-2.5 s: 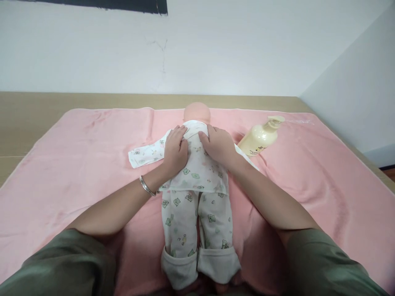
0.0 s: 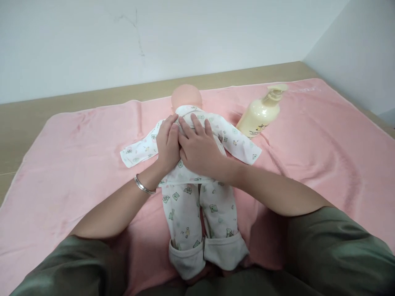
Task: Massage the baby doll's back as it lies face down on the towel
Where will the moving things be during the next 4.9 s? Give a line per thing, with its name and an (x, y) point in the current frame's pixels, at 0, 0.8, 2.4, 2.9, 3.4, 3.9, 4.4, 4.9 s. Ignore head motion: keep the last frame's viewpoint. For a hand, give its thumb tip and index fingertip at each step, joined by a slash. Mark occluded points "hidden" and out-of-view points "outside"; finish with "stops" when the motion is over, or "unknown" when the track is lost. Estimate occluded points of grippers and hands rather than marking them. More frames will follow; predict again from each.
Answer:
left hand: (174, 123)/(179, 115) (188, 126)/(189, 119) unknown
right hand: (180, 143)/(171, 125) (192, 126)/(191, 121) (196, 130)/(196, 134) (191, 118)/(193, 114) (188, 125)/(189, 108) (190, 125)/(189, 109) (185, 134)/(185, 116) (187, 136)/(187, 118)

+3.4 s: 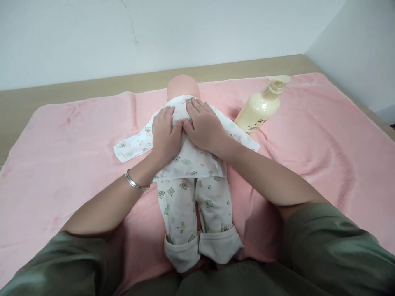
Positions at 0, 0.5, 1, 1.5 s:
right hand: (186, 119)/(186, 101) (187, 118)/(186, 101) (182, 129)/(182, 109) (184, 130)/(184, 112)

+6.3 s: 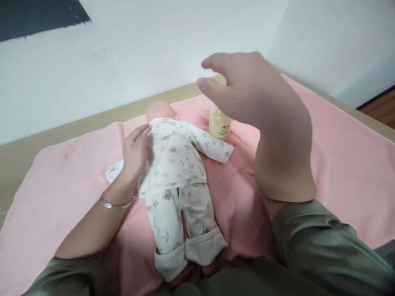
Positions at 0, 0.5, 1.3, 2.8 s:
right hand: (207, 79)/(201, 79) (197, 70)/(203, 61) (214, 96)/(206, 93) (217, 87)/(207, 76)

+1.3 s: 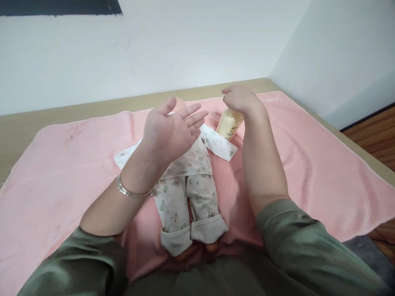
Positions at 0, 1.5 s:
left hand: (179, 92)/(204, 102) (154, 100)/(177, 98)
right hand: (227, 101)/(220, 97) (233, 93)/(224, 83)

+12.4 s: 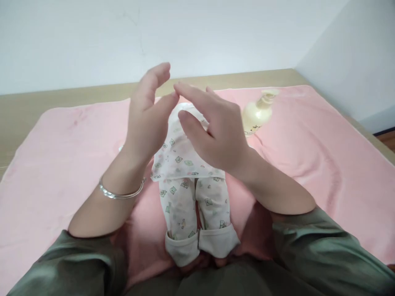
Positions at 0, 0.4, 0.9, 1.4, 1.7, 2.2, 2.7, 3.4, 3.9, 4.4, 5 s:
left hand: (167, 95)/(168, 63) (188, 115)/(192, 117) (186, 116)/(191, 111) (181, 119)/(188, 111) (180, 125)/(178, 110) (168, 118)/(175, 112) unknown
right hand: (187, 103)/(168, 88) (190, 130)/(183, 110) (189, 126)/(181, 112) (188, 125)/(179, 114) (187, 125)/(180, 111) (179, 140)/(167, 129) (180, 142)/(174, 123) (180, 143)/(171, 125) (184, 124)/(181, 112) (180, 142)/(168, 126) (183, 134)/(182, 116)

